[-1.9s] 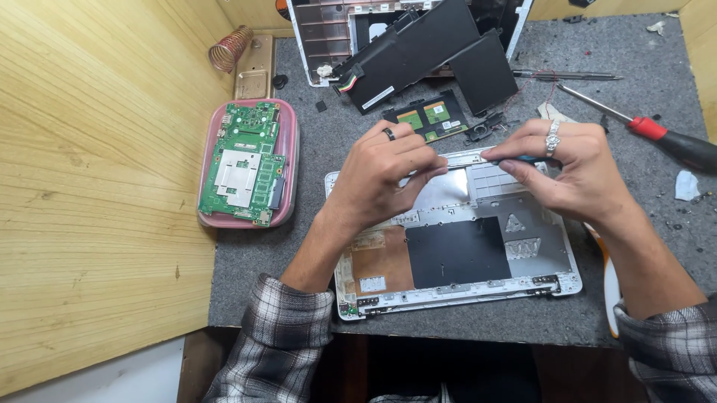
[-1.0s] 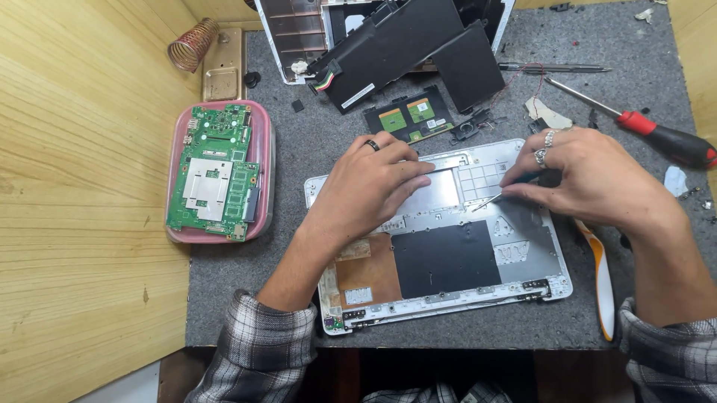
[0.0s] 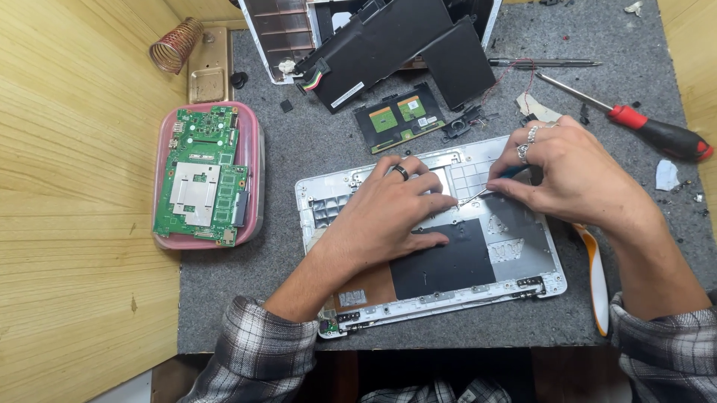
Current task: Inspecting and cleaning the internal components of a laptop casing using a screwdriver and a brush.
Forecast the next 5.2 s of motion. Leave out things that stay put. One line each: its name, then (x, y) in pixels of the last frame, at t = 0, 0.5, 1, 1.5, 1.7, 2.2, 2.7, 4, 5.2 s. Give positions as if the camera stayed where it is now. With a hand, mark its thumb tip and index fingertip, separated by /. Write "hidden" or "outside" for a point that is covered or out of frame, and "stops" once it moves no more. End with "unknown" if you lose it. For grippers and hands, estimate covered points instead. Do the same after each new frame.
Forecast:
small teal-handled screwdriver: (506, 176) (505, 177) (505, 178) (505, 177) (505, 177) (505, 178) (508, 175) (528, 212) (546, 247)
left hand: (447, 244)/(450, 204) (446, 243)/(449, 209) (446, 243)/(449, 213) (446, 243)/(449, 213) (446, 243)/(449, 213) (447, 243)/(449, 213) (447, 246)/(449, 212) (436, 236)/(437, 210) (437, 234)/(439, 210)
right hand: (489, 191)/(493, 181) (488, 190)/(494, 182) (488, 191)/(493, 182) (486, 191)/(491, 182) (485, 190)/(489, 183) (485, 191)/(490, 183) (485, 192)/(489, 183) (516, 222)/(509, 196) (571, 273)/(517, 213)

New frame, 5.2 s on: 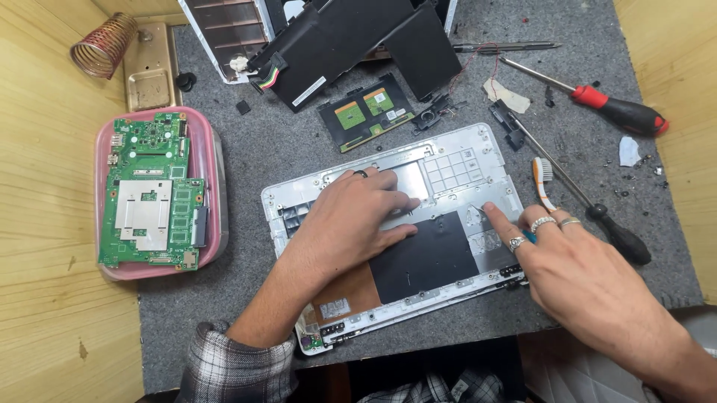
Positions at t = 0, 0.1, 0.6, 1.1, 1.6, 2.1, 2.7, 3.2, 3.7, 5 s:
small teal-handled screwdriver: (522, 235) (514, 232) (514, 230) (512, 238) (502, 239) (496, 243) (506, 235) (530, 192) stops
left hand: (414, 233)/(413, 208) (413, 233)/(413, 208) (413, 235)/(413, 208) (416, 232)/(431, 206) stops
right hand: (548, 259)/(491, 203) (539, 256)/(496, 217) (515, 232)/(492, 211) (519, 242)/(496, 212) (511, 254)/(487, 213) (502, 260)/(478, 219) (509, 245)/(489, 211) (553, 203)/(487, 196) (560, 195)/(496, 187) (545, 193)/(490, 191)

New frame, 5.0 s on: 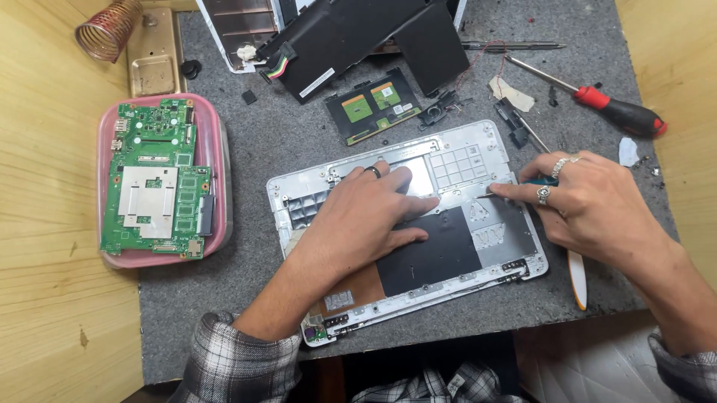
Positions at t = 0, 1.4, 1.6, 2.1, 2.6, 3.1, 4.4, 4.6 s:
small teal-handled screwdriver: (534, 185) (531, 185) (528, 185) (534, 184) (525, 188) (519, 189) (508, 192) (509, 191)
left hand: (424, 239)/(435, 203) (424, 238)/(435, 203) (424, 239)/(434, 204) (423, 239)/(433, 205) (425, 239)/(435, 204) (424, 241)/(422, 209) (425, 242)/(422, 211) (424, 243)/(418, 214)
right hand: (548, 192)/(495, 188) (535, 192)/(492, 190) (525, 197)/(489, 191) (542, 190)/(492, 187) (526, 200)/(484, 194) (523, 200)/(481, 195) (512, 208)/(467, 197) (512, 207)/(469, 197)

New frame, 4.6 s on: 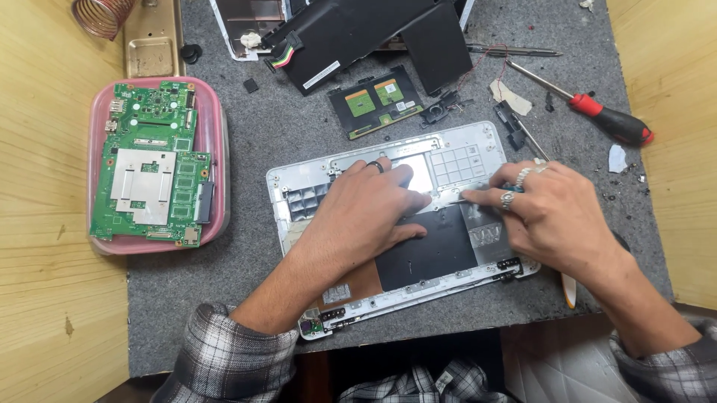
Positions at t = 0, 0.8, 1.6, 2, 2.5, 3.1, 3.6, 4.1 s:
small teal-handled screwdriver: (506, 189) (488, 235) (472, 231) (471, 227) (471, 226) (465, 226) (469, 231) (469, 225)
right hand: (509, 205)/(467, 194) (489, 257)/(462, 215) (466, 242)/(450, 208) (467, 234)/(454, 201) stops

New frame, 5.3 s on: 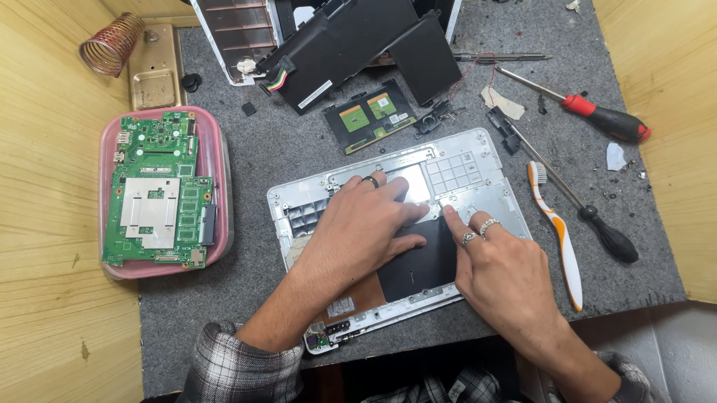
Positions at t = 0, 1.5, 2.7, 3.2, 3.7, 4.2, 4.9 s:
small teal-handled screwdriver: (468, 234) (470, 231) (467, 233) (468, 233) (470, 234) (468, 232) (479, 207)
right hand: (464, 244)/(447, 208) (466, 243)/(449, 208) (461, 246)/(448, 207) (461, 241)/(452, 210) (465, 240)/(451, 210) (461, 239)/(444, 212) (496, 213)/(505, 222)

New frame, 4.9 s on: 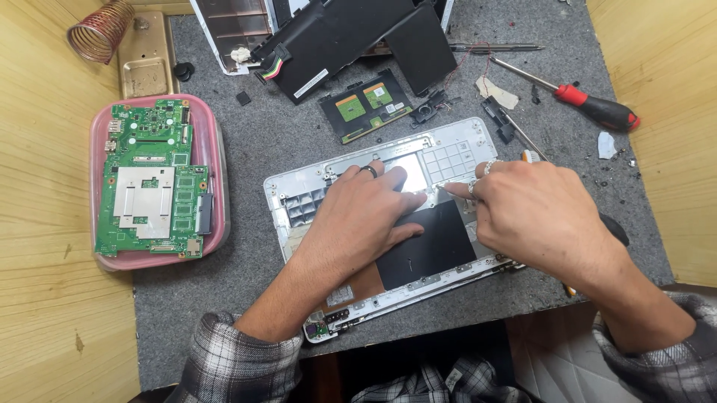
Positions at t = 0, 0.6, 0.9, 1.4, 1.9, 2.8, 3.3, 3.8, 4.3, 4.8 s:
small teal-handled screwdriver: (476, 195) (461, 181) (460, 181) (473, 193) (473, 196) (475, 212) (475, 212) (476, 215) (485, 215) (497, 266)
left hand: (420, 236)/(410, 209) (420, 234)/(420, 206) (420, 235)/(420, 205) (420, 236)/(412, 206) (421, 236)/(411, 209) (421, 235)/(410, 210) (421, 234)/(413, 208) (421, 233)/(408, 210) (417, 230)/(414, 204) (449, 221)/(446, 208)
right hand: (493, 201)/(501, 210) (479, 180)/(473, 187) (477, 184)/(491, 190) (487, 198)/(502, 215) (479, 202)/(495, 213) (479, 225)/(446, 191) (481, 225)/(449, 188) (477, 224)/(446, 189) (486, 219)/(459, 196) (486, 244)/(457, 218)

